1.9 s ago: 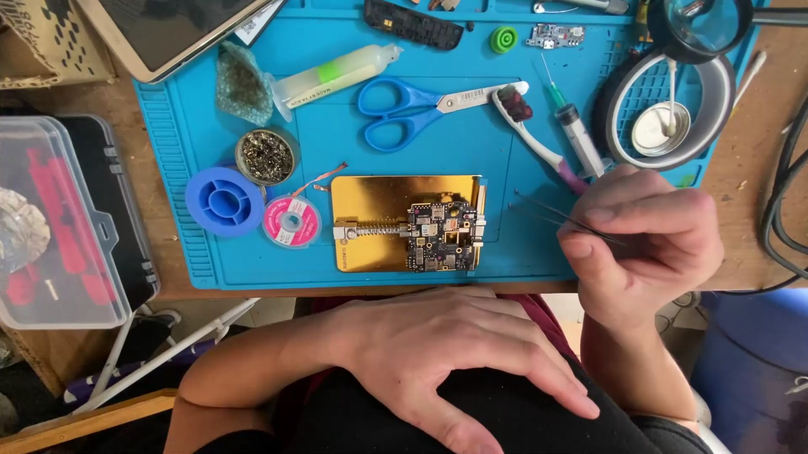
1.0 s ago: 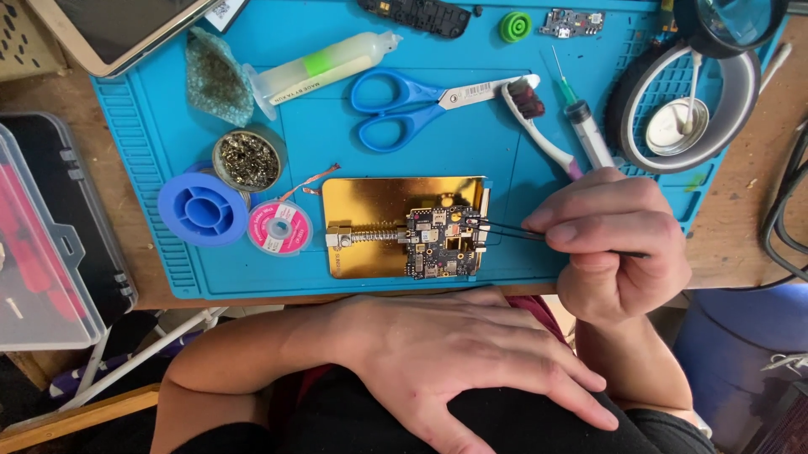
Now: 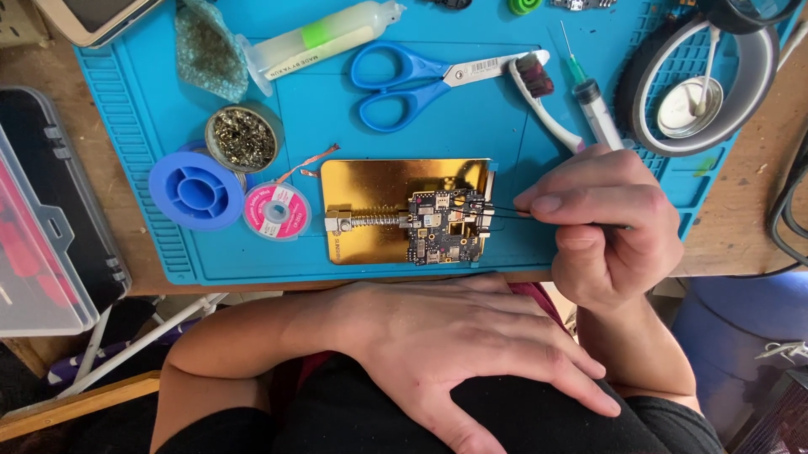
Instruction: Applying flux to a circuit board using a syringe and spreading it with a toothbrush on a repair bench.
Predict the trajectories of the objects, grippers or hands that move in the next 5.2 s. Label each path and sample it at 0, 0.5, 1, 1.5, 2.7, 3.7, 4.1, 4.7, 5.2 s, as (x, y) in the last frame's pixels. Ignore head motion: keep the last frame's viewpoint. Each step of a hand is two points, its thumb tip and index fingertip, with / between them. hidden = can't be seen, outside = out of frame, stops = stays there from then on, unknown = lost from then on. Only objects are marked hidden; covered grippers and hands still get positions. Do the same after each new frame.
black curved tweezers: (537, 214) (541, 214) (543, 217) (591, 221) (635, 302) (602, 284) (568, 226) stops
left hand: outside/(606, 406) outside/(608, 406) outside/(607, 410) outside/(611, 418) outside/(295, 90) outside outside outside/(688, 359) outside
right hand: (581, 228)/(555, 207) (599, 224)/(569, 206) (600, 230)/(570, 212) (664, 243)/(627, 209) (628, 304)/(609, 272) (666, 356)/(582, 272) (806, 409)/outside outside unknown

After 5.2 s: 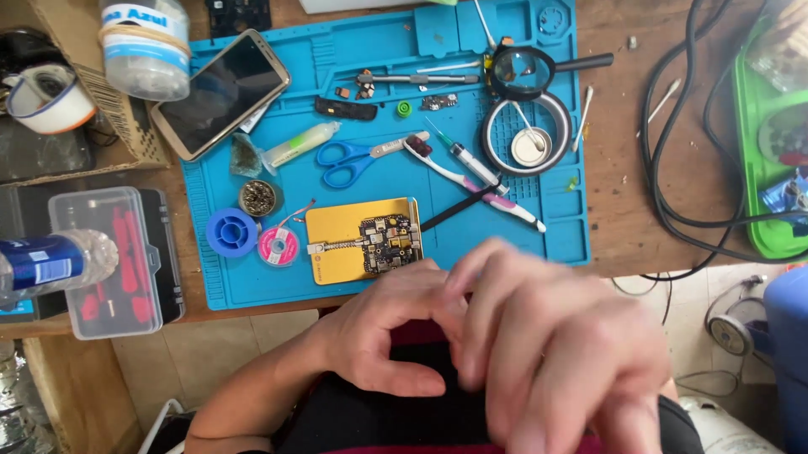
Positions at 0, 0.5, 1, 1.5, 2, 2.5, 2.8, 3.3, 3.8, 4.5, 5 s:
clear syringe with green needle hub: (475, 165) (475, 165) (475, 165) (475, 169) (478, 190) (490, 192) (469, 215) (456, 226) (452, 224) (457, 221) (448, 219)
left hand: (448, 385)/(463, 359) (422, 388)/(427, 349) (451, 389)/(455, 373) (440, 391)/(445, 372) (449, 383)/(453, 365) (441, 388)/(447, 371) (438, 389)/(439, 372) (427, 379)/(430, 363) (428, 377)/(434, 357) stops
right hand: (642, 448)/(538, 445) (468, 299)/(454, 266) (457, 164)/(484, 152) (457, 162)/(474, 156) (442, 194)/(463, 175) (504, 200)/(524, 184) (474, 216)/(497, 205) (455, 221)/(475, 213) (448, 218)/(471, 210) (454, 216)/(478, 208) (444, 212)/(469, 206)

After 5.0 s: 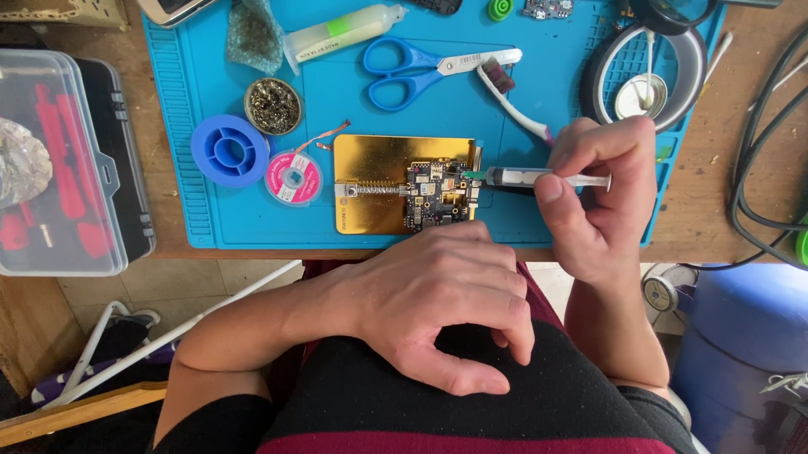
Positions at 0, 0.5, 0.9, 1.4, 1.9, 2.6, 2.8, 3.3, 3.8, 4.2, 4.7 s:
clear syringe with green needle hub: (530, 178) (530, 175) (527, 172) (592, 127) (552, 204) (527, 193) (541, 193) (530, 189) (556, 185) (534, 236) (481, 224)
left hand: (515, 387)/(513, 358) (514, 388)/(515, 359) (516, 385)/(517, 357) (517, 388)/(517, 361) (521, 388)/(523, 361) (518, 385)/(519, 357) (519, 385)/(520, 357) (519, 385)/(520, 357) (521, 387)/(522, 358) (523, 296)/(537, 235) (456, 233)/(488, 203)
right hand: (547, 174)/(574, 170) (545, 173)/(571, 165) (540, 171)/(568, 163) (586, 140)/(624, 154) (577, 210)/(584, 197) (545, 198)/(562, 189) (565, 196)/(582, 186) (553, 193)/(564, 189) (586, 188)/(605, 180) (539, 266)/(559, 265) (505, 283)/(473, 257)

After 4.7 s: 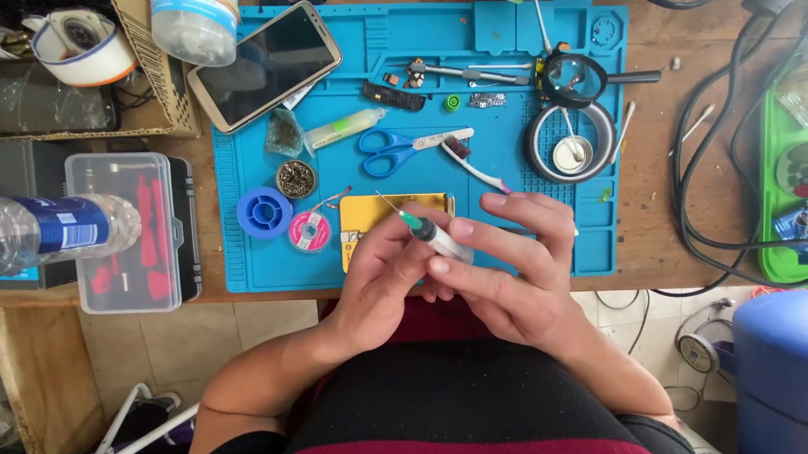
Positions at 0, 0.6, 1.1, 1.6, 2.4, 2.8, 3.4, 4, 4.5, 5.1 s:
clear syringe with green needle hub: (442, 241) (359, 199) (291, 192) (290, 203) (292, 201) (293, 202) (295, 200) (300, 207) (308, 215) (312, 214)
purple and white toothbrush: (504, 187) (504, 187) (515, 179) (496, 234) (490, 244) (500, 228) (491, 238) (495, 226) (490, 230) (489, 236)
left hand: (421, 245)/(452, 230) (350, 212)/(393, 225) (280, 201)/(329, 217) (278, 208)/(324, 221) (281, 206)/(327, 219) (281, 208)/(327, 221) (284, 205)/(329, 219) (283, 213)/(332, 225) (289, 216)/(337, 228) (296, 220)/(342, 229)
right hand: (462, 281)/(436, 262) (482, 254)/(495, 189) (511, 186)/(533, 179) (505, 237)/(516, 232) (495, 243)/(508, 242) (508, 226)/(517, 226) (497, 238)/(510, 237) (502, 227)/(514, 224) (496, 232)/(504, 227) (491, 247)/(497, 239)

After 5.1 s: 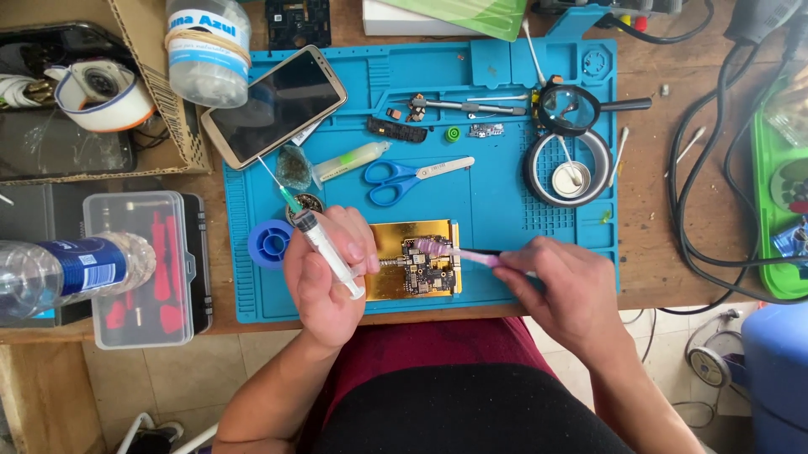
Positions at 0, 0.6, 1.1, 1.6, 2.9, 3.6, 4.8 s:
purple and white toothbrush: (494, 261) (522, 237) (502, 250) (503, 257) (497, 263) stops
left hand: (311, 257)/(354, 262) (326, 255)/(365, 258) (307, 260)/(346, 257) (314, 262)/(355, 258) (318, 265)/(358, 258) (314, 254)/(365, 252) (316, 255)/(364, 248)
right hand: (497, 271)/(502, 263) (523, 249)/(533, 237) (514, 258)/(514, 246) (510, 265)/(508, 255) (502, 270)/(503, 260) (505, 270)/(516, 264) (502, 274)/(517, 271)

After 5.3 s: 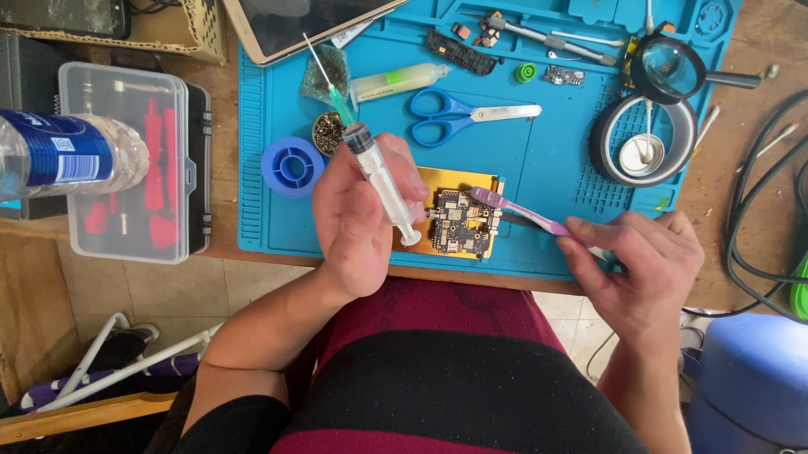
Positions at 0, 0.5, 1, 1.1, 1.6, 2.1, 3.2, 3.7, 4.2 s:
purple and white toothbrush: (554, 227) (544, 231) (555, 240) (543, 233) (550, 234) (539, 229) (555, 228) (540, 240) (551, 228)
left hand: (366, 190)/(414, 191) (370, 190)/(420, 188) (374, 190)/(422, 191) (373, 189)/(420, 192) (371, 188)/(419, 189) (372, 186)/(419, 188) (366, 194)/(413, 193) (369, 192)/(415, 192) (387, 198)/(419, 188)
right hand: (560, 233)/(571, 233) (549, 238)/(559, 236) (561, 246)/(573, 246) (546, 240)/(558, 237) (555, 243)/(568, 240) (543, 236)/(557, 232) (556, 231)/(574, 235) (542, 241)/(556, 243) (551, 231)/(569, 233)

